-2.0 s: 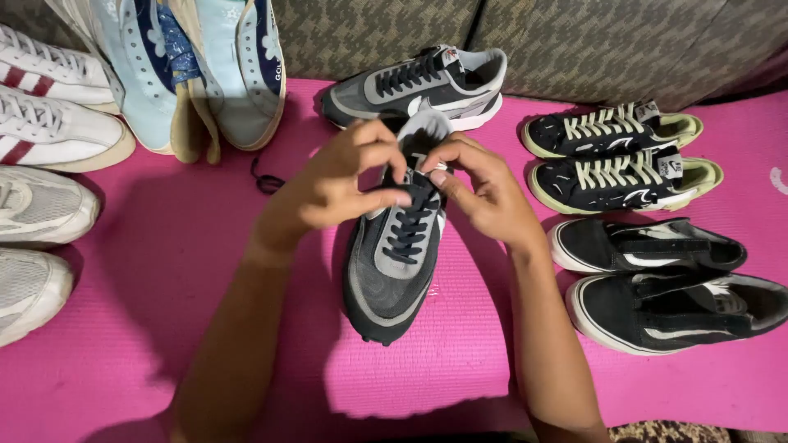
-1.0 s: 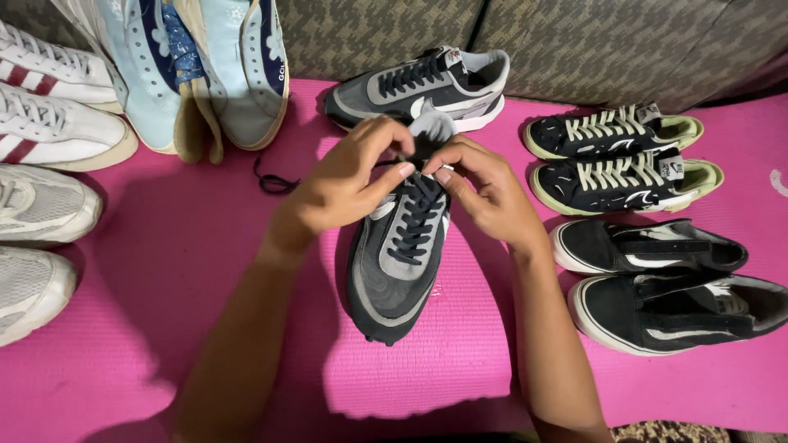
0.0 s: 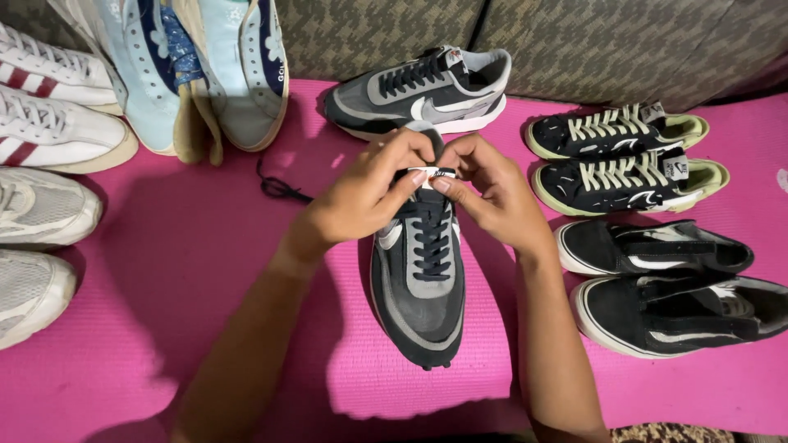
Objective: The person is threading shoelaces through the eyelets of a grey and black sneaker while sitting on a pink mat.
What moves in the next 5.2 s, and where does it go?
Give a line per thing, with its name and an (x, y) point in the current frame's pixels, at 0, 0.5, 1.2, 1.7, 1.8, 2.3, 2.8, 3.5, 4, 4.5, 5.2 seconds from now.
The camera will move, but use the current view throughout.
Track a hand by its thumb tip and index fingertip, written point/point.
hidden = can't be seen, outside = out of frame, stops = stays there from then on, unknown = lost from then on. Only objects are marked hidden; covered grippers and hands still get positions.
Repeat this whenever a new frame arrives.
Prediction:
left hand: (423, 173)/(430, 163) (424, 178)/(432, 173) (414, 174)/(429, 156) (429, 184)/(430, 174) (432, 182)/(433, 174) (421, 174)/(422, 169) (425, 171)/(430, 174) (424, 180)/(427, 176) (416, 196)/(412, 188) (415, 191)/(408, 188) (395, 184)/(393, 176)
right hand: (436, 183)/(437, 161) (440, 194)/(447, 161) (437, 178)/(441, 174) (435, 181)/(436, 182) (434, 182)/(437, 185) (431, 165)/(428, 176) (420, 211)/(424, 196) (419, 201)/(425, 188) (418, 186)/(412, 164) (428, 176)/(431, 185) (426, 176)/(424, 181)

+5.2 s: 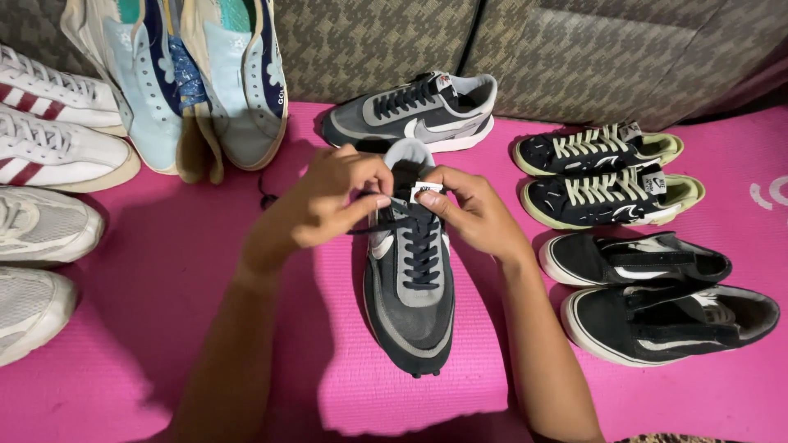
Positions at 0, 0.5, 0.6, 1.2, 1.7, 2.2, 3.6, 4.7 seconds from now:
black shoelace: (416, 235) (416, 235) (417, 235) (418, 241) (415, 255) (417, 257) (417, 240) (415, 240)
left hand: (389, 202)/(387, 195) (382, 204)/(384, 190) (377, 194)/(383, 181) (426, 201)/(404, 211) (409, 196)/(413, 201) (405, 195)/(405, 201) (418, 199)/(407, 210) (418, 198)/(414, 210)
right hand: (419, 195)/(417, 199) (422, 195)/(420, 200) (420, 195)/(418, 200) (437, 182)/(440, 173) (398, 236)/(397, 233) (394, 234)/(397, 233) (429, 223)/(434, 208) (438, 202)/(428, 172)

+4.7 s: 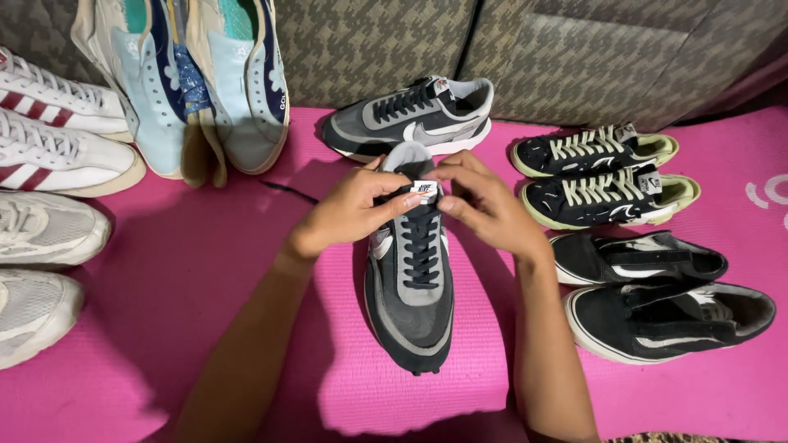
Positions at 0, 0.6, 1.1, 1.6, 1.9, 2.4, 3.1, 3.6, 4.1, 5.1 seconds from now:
left hand: (418, 197)/(414, 208) (412, 199)/(411, 200) (409, 200)/(408, 197) (416, 201)/(418, 187) (412, 211)/(414, 190) (404, 201)/(408, 188) (372, 217)/(365, 200) (400, 217)/(414, 198) (376, 191)/(370, 199) (424, 209)/(428, 201)
right hand: (437, 200)/(427, 171) (422, 191)/(424, 192) (424, 187)/(423, 193) (432, 192)/(427, 194) (425, 204)/(415, 193) (452, 185)/(446, 166) (459, 190)/(452, 174) (428, 221)/(429, 193) (452, 197)/(450, 186) (430, 208)/(423, 187)

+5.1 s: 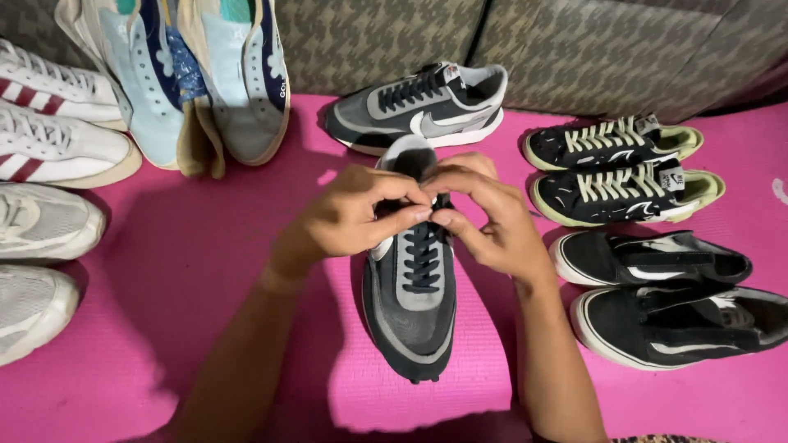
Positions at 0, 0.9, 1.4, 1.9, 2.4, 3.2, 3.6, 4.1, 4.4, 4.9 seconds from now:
black shoelace: (422, 242) (419, 242) (418, 241) (418, 242) (417, 245) (416, 248) (415, 245) (420, 242) (424, 233) (426, 226)
left hand: (428, 213)/(432, 204) (427, 195)/(429, 194) (396, 181)/(403, 176) (397, 198)/(396, 195) (396, 218)/(401, 204) (399, 220)/(402, 204) (398, 220)/(401, 209) (393, 220)/(400, 205) (392, 215)/(398, 205) (393, 211)/(402, 205)
right hand: (434, 213)/(427, 189) (429, 217)/(432, 204) (433, 205)/(432, 197) (427, 217)/(419, 218) (415, 221)/(408, 219) (415, 205)/(414, 196) (411, 218)/(399, 208) (414, 216)/(415, 203) (478, 167)/(473, 164) (610, 143)/(617, 137)

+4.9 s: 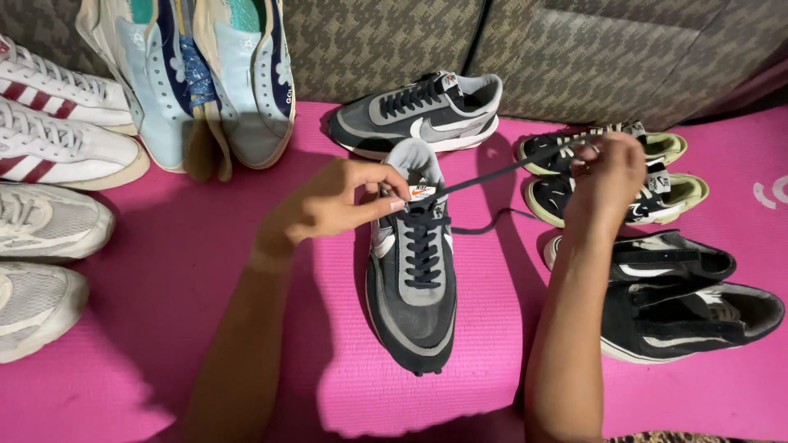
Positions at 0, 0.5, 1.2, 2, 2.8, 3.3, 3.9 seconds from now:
left hand: (399, 206)/(407, 201) (407, 216)/(404, 212) (403, 203)/(402, 192) (399, 210)/(401, 202) (426, 194)/(425, 197) (422, 189)/(424, 192) (425, 199)/(424, 192)
right hand: (603, 145)/(609, 140) (442, 197)/(437, 187) (454, 186)/(455, 185) (489, 156)/(492, 161) (466, 183)/(468, 173) (472, 173)/(481, 178) (437, 228)/(444, 212)

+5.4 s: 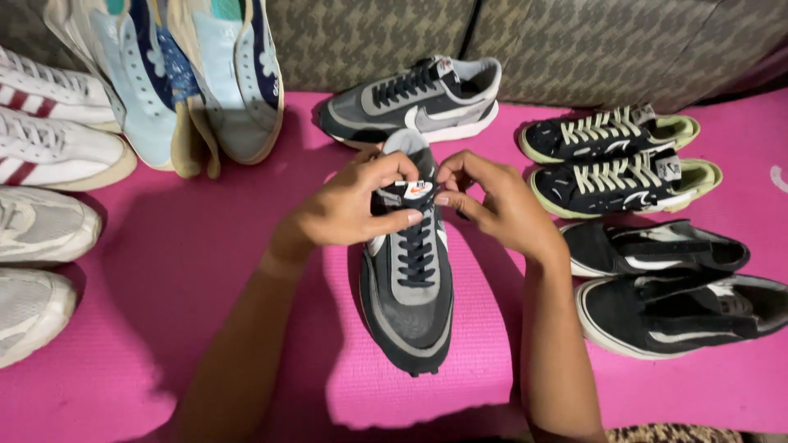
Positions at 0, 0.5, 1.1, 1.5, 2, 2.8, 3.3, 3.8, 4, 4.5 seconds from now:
black shoelace: (416, 236) (415, 231) (417, 230) (421, 227) (433, 216) (437, 217) (417, 211) stops
left hand: (418, 218)/(417, 186) (406, 169)/(412, 181) (414, 177)/(414, 185) (407, 179)/(409, 178) (455, 225)/(465, 189) (457, 230)/(460, 216) (385, 196)/(393, 180) (371, 178)/(388, 183) (368, 172)/(388, 184) (376, 206)/(405, 190)
right hand: (436, 198)/(439, 178) (434, 200)/(435, 181) (447, 195)/(446, 183) (491, 193)/(483, 165) (467, 166)/(473, 136) (468, 182)/(454, 147) (488, 161)/(482, 154) (517, 154)/(513, 147) (529, 156)/(518, 146) (486, 151)/(490, 144)

